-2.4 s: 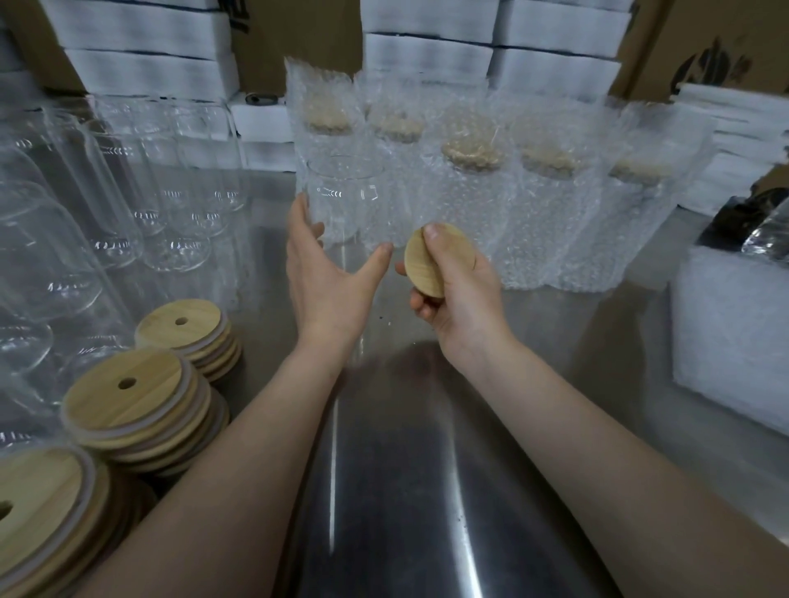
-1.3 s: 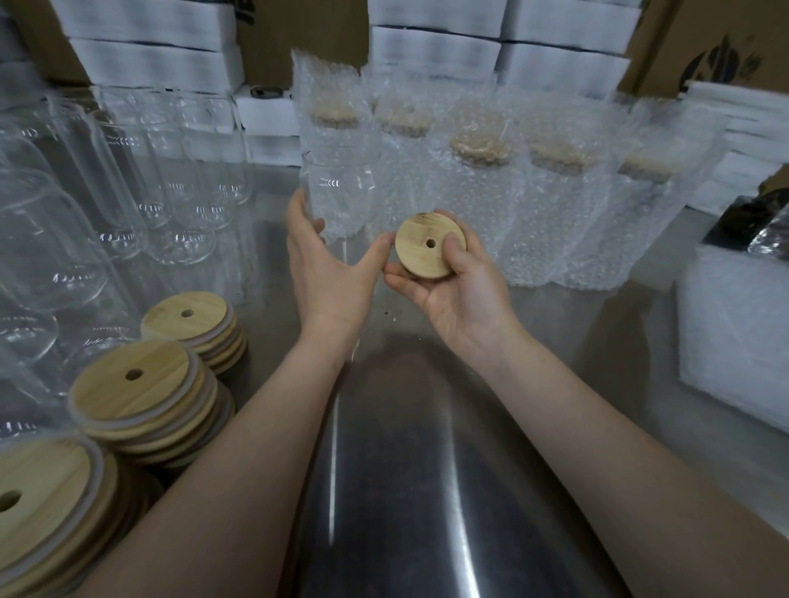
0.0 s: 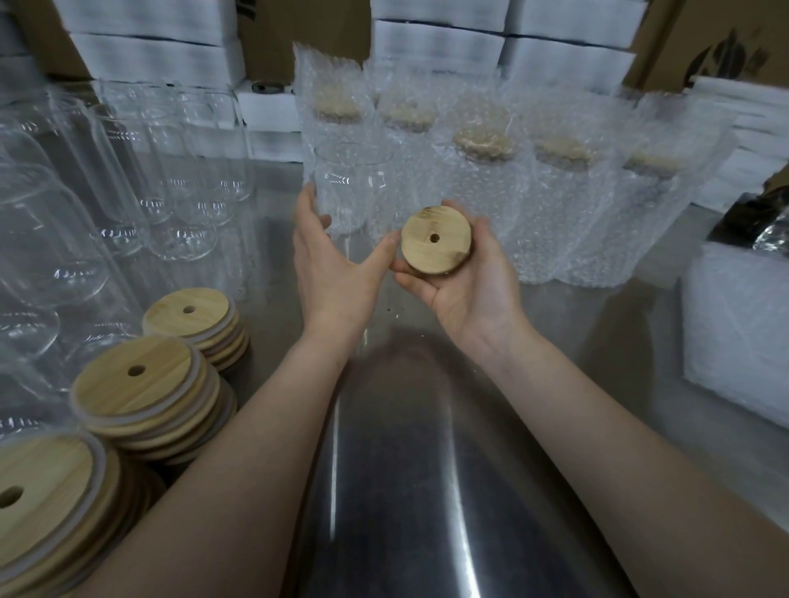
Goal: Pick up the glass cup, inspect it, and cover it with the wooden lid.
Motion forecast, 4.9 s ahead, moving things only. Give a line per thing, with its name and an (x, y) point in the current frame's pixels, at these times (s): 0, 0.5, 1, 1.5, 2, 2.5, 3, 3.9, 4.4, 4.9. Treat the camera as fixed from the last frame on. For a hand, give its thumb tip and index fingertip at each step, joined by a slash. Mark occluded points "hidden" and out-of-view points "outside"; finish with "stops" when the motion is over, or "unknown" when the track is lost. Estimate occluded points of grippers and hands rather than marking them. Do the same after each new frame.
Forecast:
round wooden lid: (436, 239) (417, 240) (440, 229) (440, 234) (441, 242) (438, 237) (456, 238) (492, 197) (474, 192) (465, 198)
clear glass cup: (353, 215) (352, 215) (353, 213) (353, 213) (353, 213) (354, 214) (354, 214) (389, 226) (411, 225) (412, 227)
left hand: (398, 232)/(312, 183) (399, 229)/(313, 183) (396, 233)/(315, 183) (396, 233)/(313, 183) (394, 233)/(313, 184) (396, 233)/(313, 184) (397, 234)/(314, 183) (383, 270)/(368, 169) (392, 277)/(400, 177) (384, 281)/(401, 180)
right hand: (461, 215)/(435, 202) (402, 256)/(425, 218) (405, 252)/(456, 210) (411, 240)/(460, 208) (455, 212)/(461, 219) (423, 254)/(439, 203) (434, 227)/(457, 209) (489, 188)/(495, 145) (463, 207)/(467, 153) (453, 213)/(460, 159)

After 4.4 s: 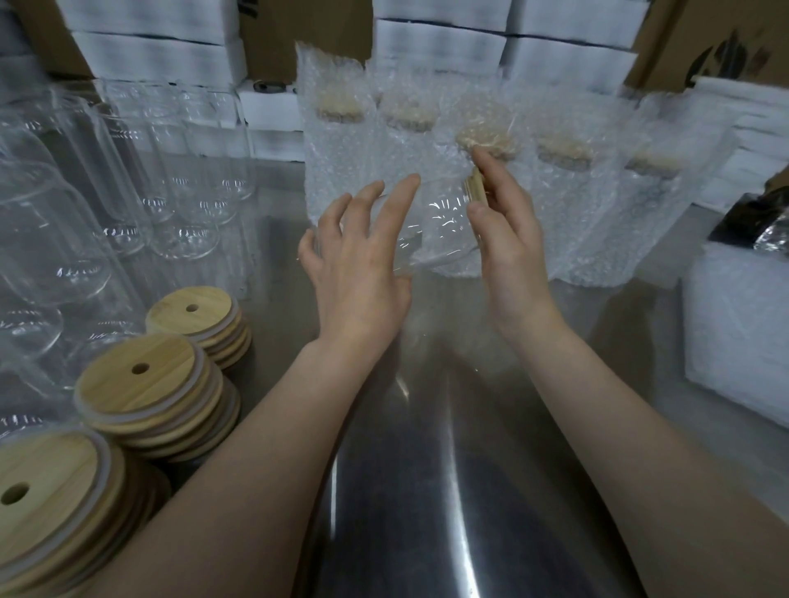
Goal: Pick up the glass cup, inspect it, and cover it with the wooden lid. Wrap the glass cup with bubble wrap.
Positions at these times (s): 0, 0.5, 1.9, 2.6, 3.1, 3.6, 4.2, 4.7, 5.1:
round wooden lid: (477, 191) (468, 197) hidden (344, 148) stops
clear glass cup: (413, 224) (414, 227) hidden (342, 222) stops
bubble wrap bag: (745, 329) (745, 329) (745, 329) hidden hidden hidden hidden (484, 309) (508, 328)

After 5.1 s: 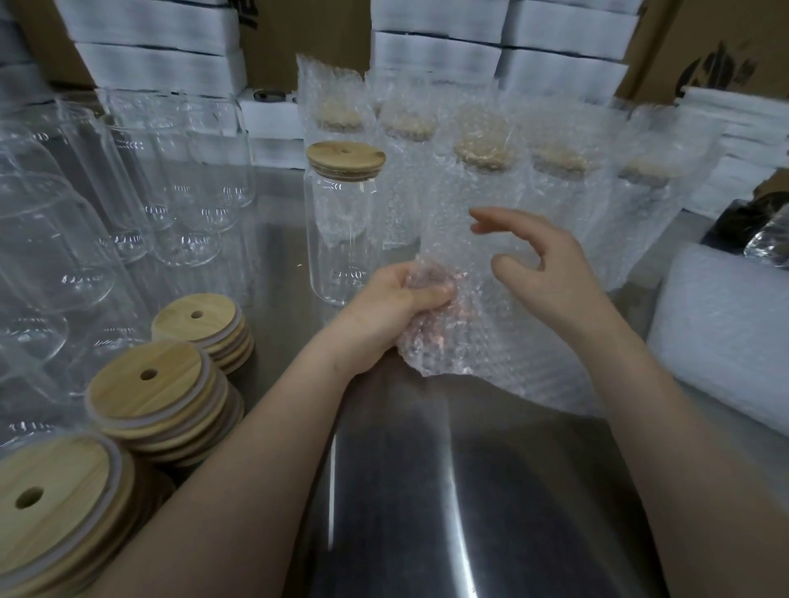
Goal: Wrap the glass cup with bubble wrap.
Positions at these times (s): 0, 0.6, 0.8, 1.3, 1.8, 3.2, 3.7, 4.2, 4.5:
bubble wrap bag: (505, 333) (523, 309) (529, 310) (512, 261) (497, 246) (453, 297) (451, 299) (459, 282) (468, 281)
left hand: (450, 293)/(457, 286) (425, 245)/(470, 276) (437, 263)/(458, 276) (453, 243)/(490, 288) (468, 337)/(476, 320) (432, 285)/(436, 281) (435, 268)/(420, 284) (416, 286)/(422, 280) (407, 284)/(417, 297)
right hand: (495, 258)/(466, 213) (521, 223)/(525, 233) (518, 227)/(521, 239) (576, 191)/(573, 199) (571, 212)/(618, 156) (421, 300)/(428, 267) (440, 321)/(415, 264) (475, 251)/(455, 248) (507, 232)/(489, 209)

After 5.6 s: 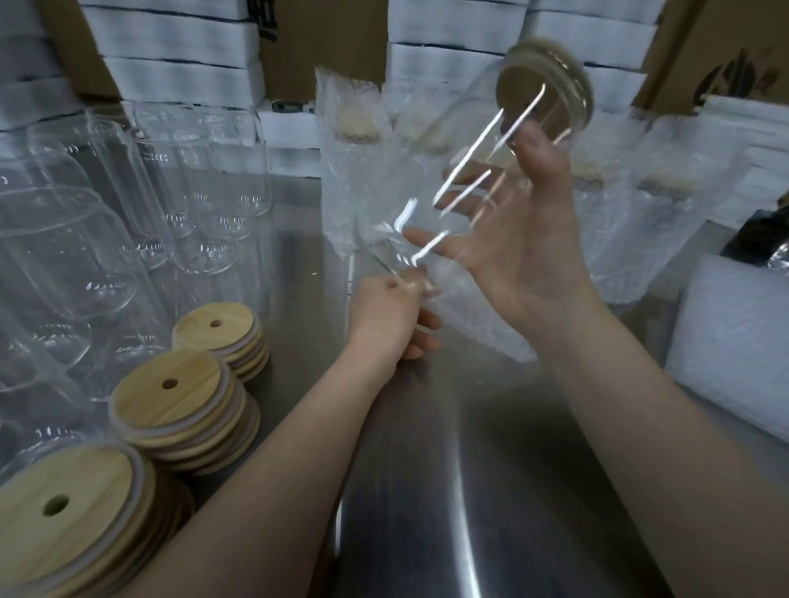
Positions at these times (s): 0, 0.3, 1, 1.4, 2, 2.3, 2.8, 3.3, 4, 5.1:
round wooden lid: (547, 89) (527, 116) (590, 129) (582, 134) (532, 131) (524, 131) (588, 128) (542, 131) (533, 137) (487, 168)
clear glass cup: (462, 179) (492, 217) (518, 206) (510, 211) (492, 222) (487, 225) (514, 207) (486, 214) (478, 224) (453, 243)
bubble wrap bag: (478, 308) (500, 322) (498, 319) (492, 325) (480, 331) (466, 331) (459, 321) (456, 329) (442, 268) (442, 262)
left hand: (425, 269)/(434, 290) (418, 250)/(425, 285) (468, 313)/(438, 226) (455, 298)/(439, 257) (411, 254)/(413, 262) (416, 242)/(428, 254) (468, 243)/(430, 220) (486, 275)/(441, 216) (487, 325)/(407, 185) (493, 278)/(443, 227)
right hand: (497, 137)/(465, 142) (498, 180)/(491, 155) (534, 147)/(567, 161) (516, 161)/(571, 161) (478, 184)/(535, 148) (474, 183)/(528, 151) (545, 157)/(570, 153) (484, 187)/(535, 151) (475, 193)/(530, 156) (442, 228)/(500, 193)

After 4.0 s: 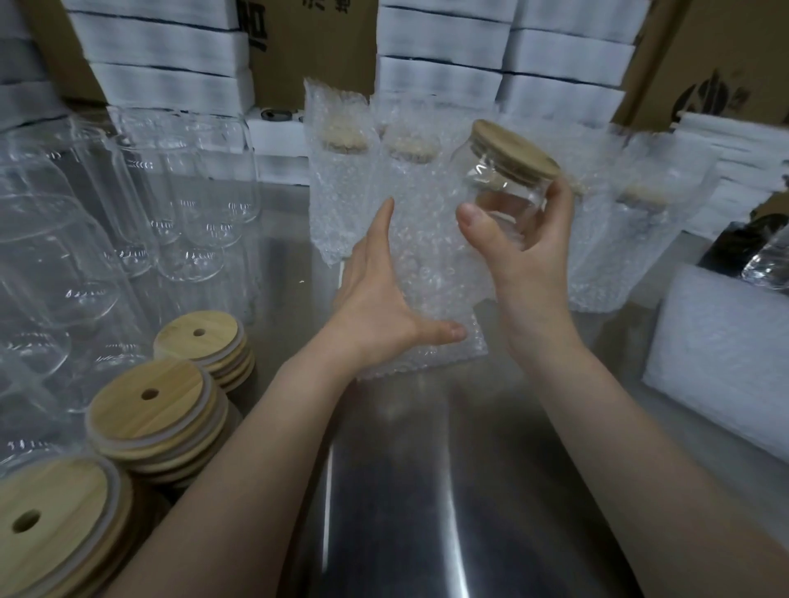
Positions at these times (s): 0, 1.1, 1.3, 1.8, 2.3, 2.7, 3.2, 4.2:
round wooden lid: (514, 152) (471, 180) (461, 187) (429, 190) (425, 204) (426, 209) (433, 215) (426, 216)
clear glass cup: (462, 234) (438, 253) (432, 258) (417, 263) (414, 276) (414, 283) stops
left hand: (472, 333)/(393, 195) (477, 287)/(428, 237) (472, 286)/(423, 228) (446, 281)/(397, 222) (439, 267)/(399, 214) (411, 225)/(402, 197) (388, 201)/(390, 182) (375, 225)/(375, 219)
right hand: (458, 205)/(512, 169) (427, 238)/(483, 204) (421, 241)/(468, 202) (479, 234)/(460, 194) (479, 223)/(487, 213) (484, 210)/(489, 188) (473, 211)/(471, 198) (482, 230)/(479, 207)

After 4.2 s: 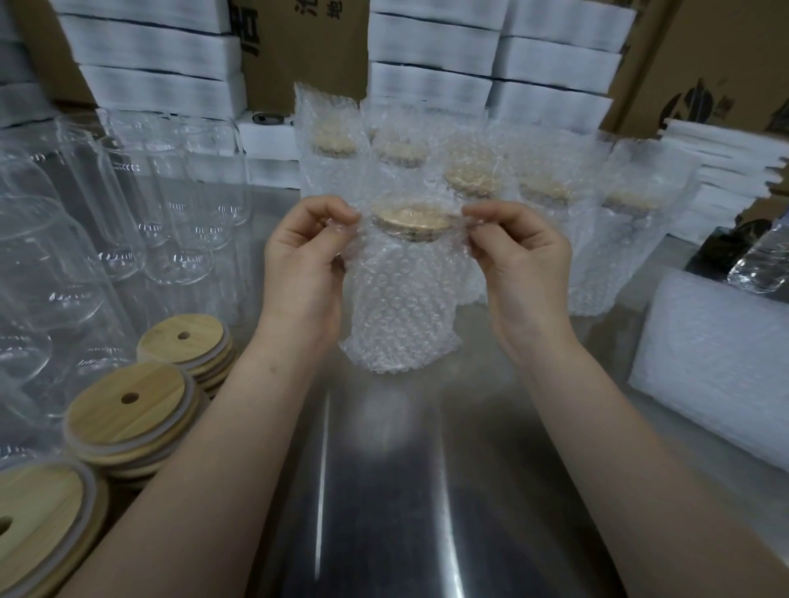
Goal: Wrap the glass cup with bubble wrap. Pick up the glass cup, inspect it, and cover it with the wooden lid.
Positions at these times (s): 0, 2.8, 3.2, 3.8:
round wooden lid: (412, 219) (402, 167) (402, 167) hidden
clear glass cup: (402, 292) (392, 227) (392, 227) hidden
bubble wrap bag: (402, 281) (392, 215) stops
clear glass cup: (165, 217) (165, 217) (156, 203) (306, 172)
right hand: (468, 233)/(464, 211) (132, 213)/(148, 138) (146, 195)/(155, 150) (343, 113)/(374, 112)

